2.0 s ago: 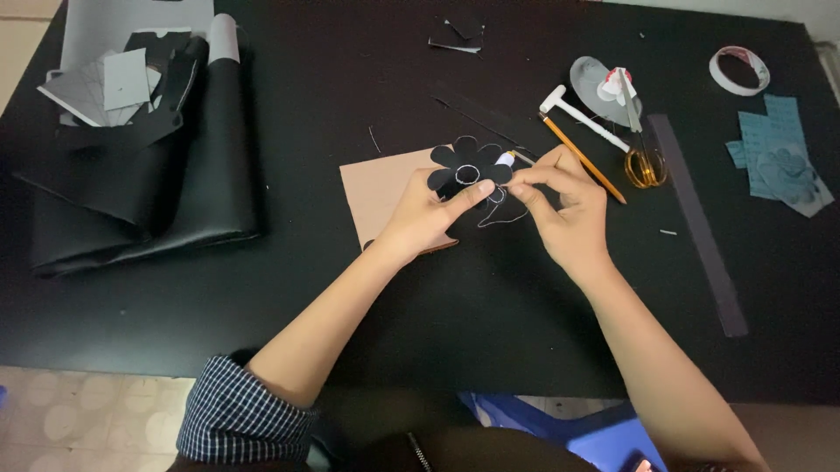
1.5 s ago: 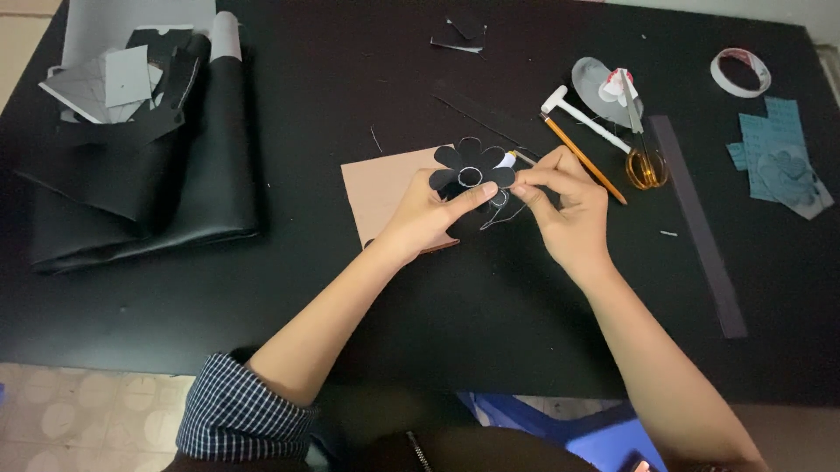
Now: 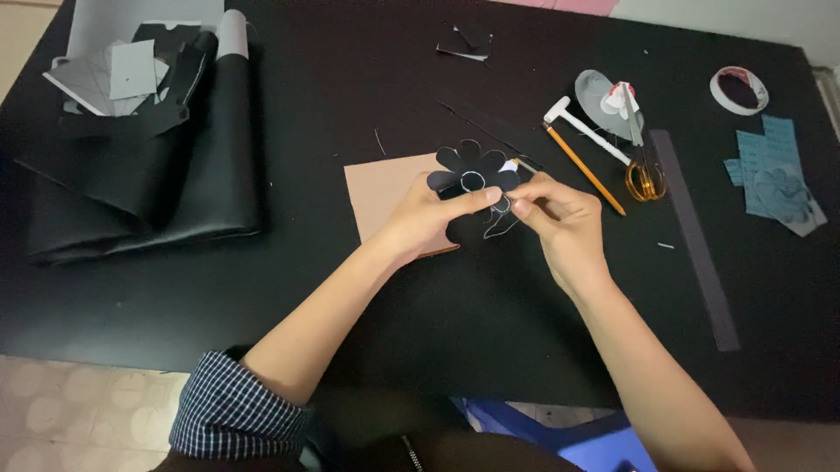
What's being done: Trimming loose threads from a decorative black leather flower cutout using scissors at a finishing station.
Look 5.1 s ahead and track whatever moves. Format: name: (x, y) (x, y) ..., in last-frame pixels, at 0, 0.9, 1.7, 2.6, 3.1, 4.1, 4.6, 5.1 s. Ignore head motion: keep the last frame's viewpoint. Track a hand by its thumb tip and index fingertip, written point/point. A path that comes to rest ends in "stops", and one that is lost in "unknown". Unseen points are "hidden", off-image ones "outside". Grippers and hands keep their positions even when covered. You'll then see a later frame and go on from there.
black leather flower cutout: (474, 176) (475, 184) (475, 186) (458, 177) (386, 129) (359, 116) (463, 181) (466, 187)
needle with white thread: (499, 223) (495, 228) (499, 236) (496, 214) (450, 171) (453, 180) (488, 230) (489, 234)
left hand: (509, 191)/(499, 193) (508, 199)/(497, 201) (513, 204)/(503, 201) (483, 186)/(461, 209) (413, 128)/(404, 155) (380, 118)/(376, 136) (487, 195)/(477, 201) (490, 200)/(488, 193)
right hand: (509, 201)/(504, 198) (510, 199)/(506, 200) (502, 207)/(510, 217) (496, 197)/(494, 203) (518, 189)/(511, 196) (533, 187)/(517, 192) (512, 194)/(506, 189) (514, 199)/(508, 190)

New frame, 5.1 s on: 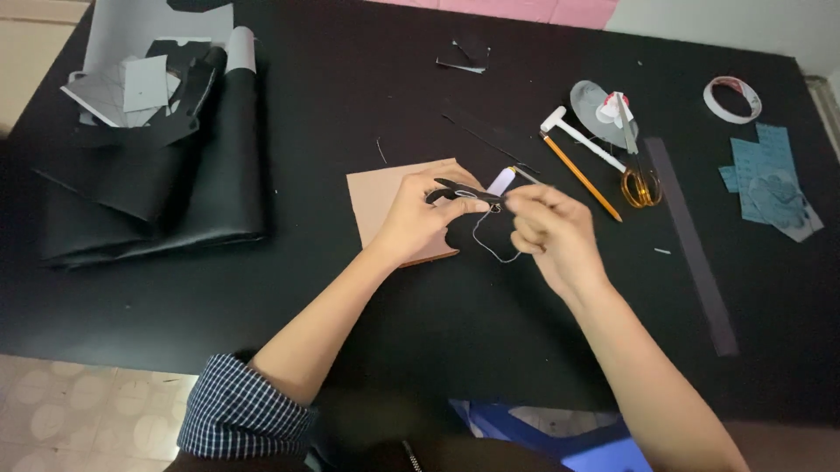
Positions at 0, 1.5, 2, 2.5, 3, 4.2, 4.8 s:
black leather flower cutout: (463, 193) (417, 147) (334, 124) (429, 153) (378, 134) (444, 171) (461, 182)
needle with white thread: (486, 239) (478, 229) (444, 172) (495, 208) (464, 156) (477, 223) (486, 219)
left hand: (486, 205)/(484, 199) (437, 149)/(429, 145) (361, 121)/(353, 143) (451, 159)/(438, 165) (400, 132)/(392, 142) (465, 178)/(455, 187) (497, 188)/(484, 197)
right hand: (509, 204)/(504, 196) (479, 227)/(471, 234) (556, 195)/(544, 151) (518, 188)/(518, 164) (529, 185)/(512, 192) (500, 206)/(490, 196) (503, 203)/(495, 191)

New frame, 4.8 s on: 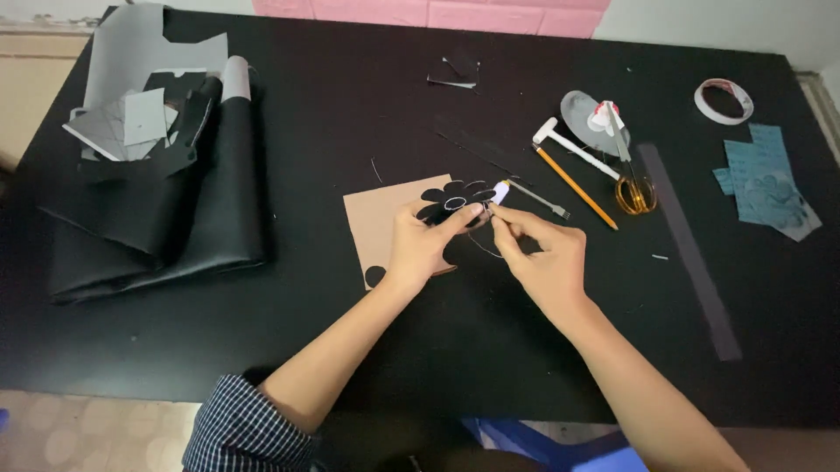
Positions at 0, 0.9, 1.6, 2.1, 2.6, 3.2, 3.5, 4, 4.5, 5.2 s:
black leather flower cutout: (455, 201) (455, 201) (455, 195) (455, 196) (456, 197) (461, 204) (466, 221) (470, 225) (381, 159) (457, 208)
needle with white thread: (482, 236) (483, 241) (489, 240) (489, 242) (489, 241) (478, 246) (479, 248) (485, 254) (432, 185) (483, 233)
left hand: (491, 205)/(478, 214) (483, 202)/(470, 206) (492, 204)/(484, 201) (492, 205)/(489, 197) (491, 207)/(487, 196) (484, 207)/(476, 204) (482, 221)/(490, 208) (497, 227)/(499, 215) (402, 166)/(402, 172) (486, 226)/(480, 227)
right hand: (498, 219)/(489, 209) (499, 217)/(492, 205) (499, 216)/(491, 205) (499, 220)/(491, 207) (501, 220)/(491, 209) (502, 219)/(497, 202) (501, 221)/(496, 207) (512, 209)/(507, 195) (471, 262)/(452, 216) (503, 211)/(497, 216)

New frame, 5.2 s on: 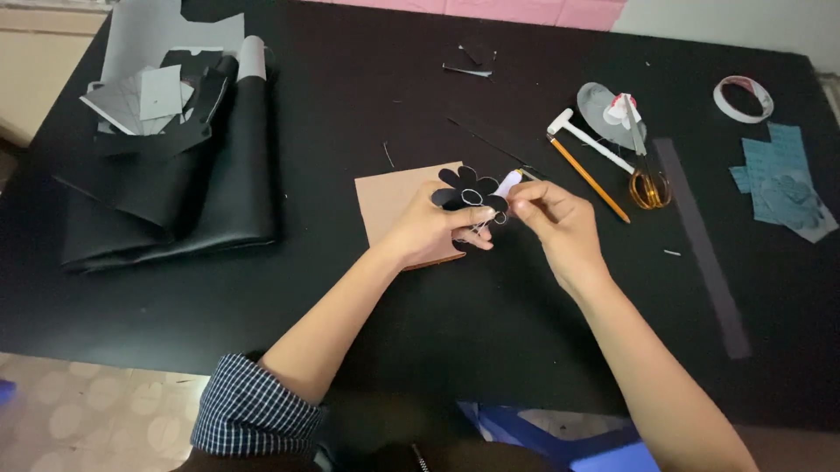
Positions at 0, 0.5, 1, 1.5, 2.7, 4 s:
black leather flower cutout: (470, 194) (458, 177) (440, 164) (433, 158) (474, 185) (475, 183)
needle with white thread: (495, 220) (538, 189) (542, 181) (554, 175) (504, 231) (506, 230)
left hand: (498, 213)/(493, 214) (478, 197)/(467, 208) (459, 179)/(456, 180) (453, 169)/(447, 173) (503, 202)/(484, 212) (505, 197)/(496, 201)
right hand: (516, 199)/(509, 204) (599, 160)/(591, 147) (646, 154)/(652, 124) (687, 149)/(697, 127) (516, 203)/(512, 198) (522, 197)/(511, 201)

